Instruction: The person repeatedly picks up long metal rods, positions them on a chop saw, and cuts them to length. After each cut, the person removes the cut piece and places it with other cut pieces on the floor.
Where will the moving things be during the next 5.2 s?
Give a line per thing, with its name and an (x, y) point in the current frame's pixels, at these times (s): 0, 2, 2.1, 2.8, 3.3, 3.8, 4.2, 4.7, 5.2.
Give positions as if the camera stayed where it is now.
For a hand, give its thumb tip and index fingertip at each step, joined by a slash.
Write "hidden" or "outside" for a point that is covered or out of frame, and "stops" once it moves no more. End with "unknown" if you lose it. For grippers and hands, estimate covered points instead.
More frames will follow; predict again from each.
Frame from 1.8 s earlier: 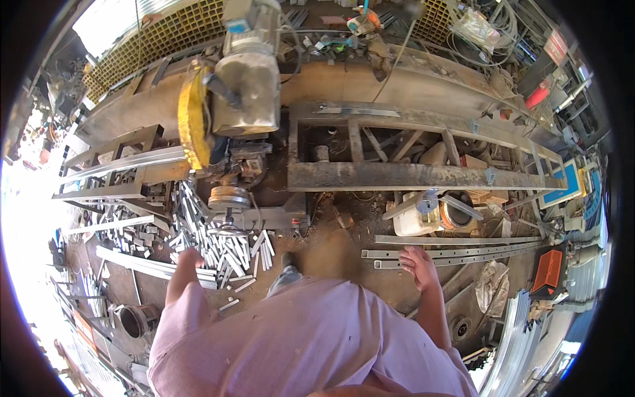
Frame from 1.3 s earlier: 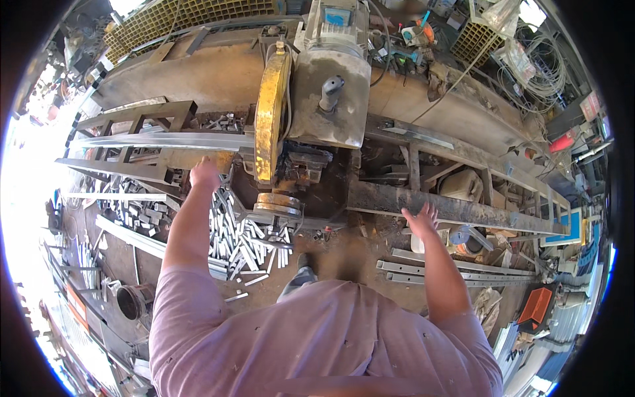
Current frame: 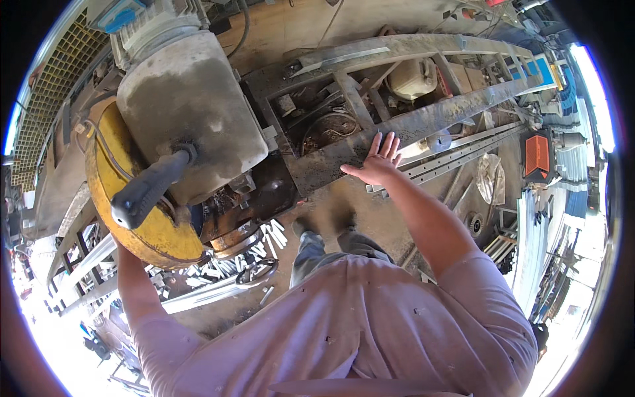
long silver square metal tubes: (91, 260) (449, 77) (449, 77) (461, 72) (466, 71) (460, 71) (455, 72) (420, 81) (357, 100)
left hand: (133, 219)/(123, 207) (338, 123)/(340, 93) (339, 121)/(340, 91) (382, 99)/(381, 76) (397, 93)/(397, 73) (378, 93)/(391, 68) (383, 91)/(397, 67) (385, 137)/(387, 99) (316, 283)/(302, 272)
right hand: (341, 168)/(382, 134) (431, 103)/(440, 91) (430, 102)/(439, 91) (429, 104)/(435, 94) (429, 104)/(434, 94) (428, 104)/(433, 95) (428, 105)/(432, 96) (422, 103)/(434, 87) (375, 103)/(367, 89)

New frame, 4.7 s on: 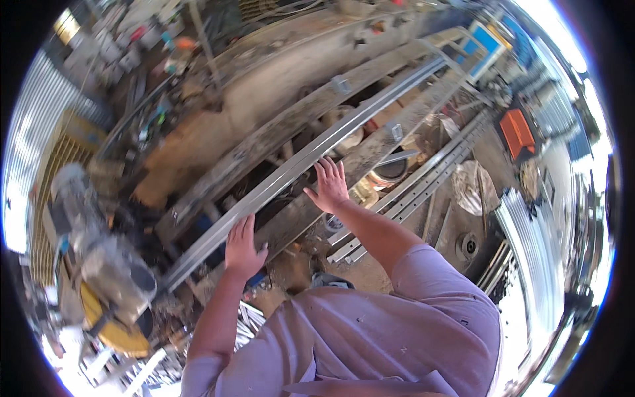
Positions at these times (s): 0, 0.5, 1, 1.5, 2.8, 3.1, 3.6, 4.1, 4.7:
long silver square metal tubes: (296, 167) (245, 213) (236, 219) (276, 183) (237, 216) (242, 210) (232, 218) (229, 217) (216, 222)
left hand: (264, 246)/(249, 214) (270, 363)/(260, 355) (282, 389)/(283, 388) (257, 372)/(259, 371) (275, 383)/(269, 380) (234, 364)/(223, 363) (229, 345)/(221, 345) (225, 346)/(222, 346) (224, 343)/(222, 343)
right hand: (305, 189)/(315, 163) (258, 211)/(249, 200) (265, 203)/(256, 192) (259, 211)/(251, 198) (260, 205)/(251, 195) (263, 202)/(254, 190) (264, 200)/(255, 190) (263, 193)/(256, 186) (266, 194)/(256, 183)

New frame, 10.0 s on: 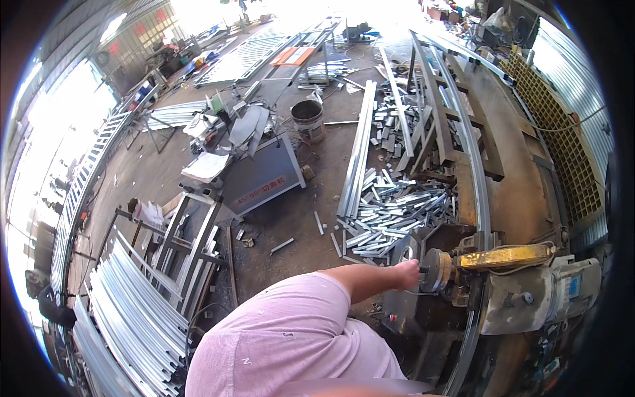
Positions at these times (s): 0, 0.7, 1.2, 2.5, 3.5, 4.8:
long silver square metal tubes: (469, 342) (464, 357) outside outside outside outside
metal vise handwheel: (410, 268) (407, 268) (407, 268) (411, 266) (418, 282) hidden
left hand: (401, 283)/(401, 281) (400, 285)/(401, 284) (393, 283)/(396, 278) (393, 284)/(398, 274) (405, 302)/(411, 296) (428, 362)/(441, 371)

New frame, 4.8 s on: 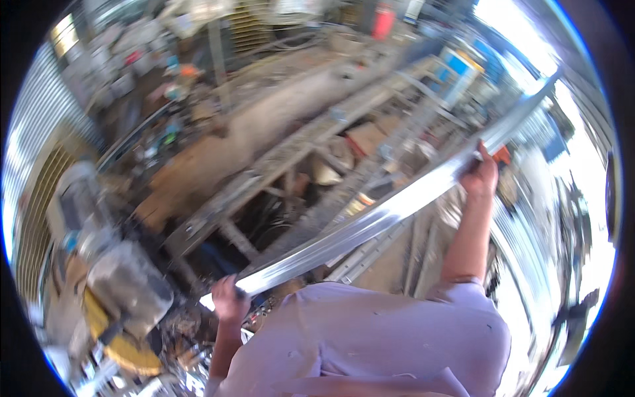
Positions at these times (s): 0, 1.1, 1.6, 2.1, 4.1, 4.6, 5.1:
long silver square metal tubes: (382, 216) (493, 303) (517, 295) (521, 276) (520, 269) stops
left hand: (242, 289)/(235, 274) (346, 254)/(343, 242) (415, 219)/(416, 208) (442, 197)/(446, 189) (458, 239)/(468, 232) (360, 258)/(350, 248) (335, 304)/(323, 296)
right hand: (481, 144)/(476, 143) (490, 295)/(486, 291) (512, 293)/(507, 289) (521, 283)/(511, 282) (453, 307)/(447, 314) (464, 294)/(459, 293) (432, 294)/(426, 293)

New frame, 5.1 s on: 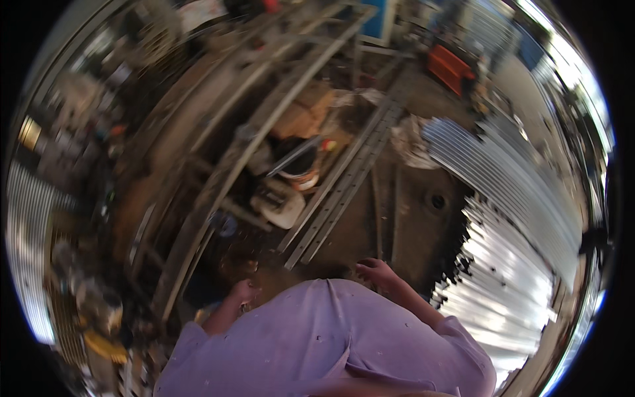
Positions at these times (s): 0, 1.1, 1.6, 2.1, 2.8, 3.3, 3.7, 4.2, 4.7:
long silver square metal tubes: hidden (122, 386) (122, 386) (123, 377) (123, 380) outside outside outside outside
left hand: (263, 291)/(255, 285) (256, 385)/(257, 388) (163, 364)/(155, 362) (146, 346)/(138, 337) (136, 362)/(129, 356) (167, 384)/(159, 378) (186, 362)/(173, 353) (176, 360)/(183, 353) (208, 351)/(216, 346)
right hand: (355, 265)/(355, 263) (203, 275)/(206, 266) (203, 273)/(195, 250) unknown

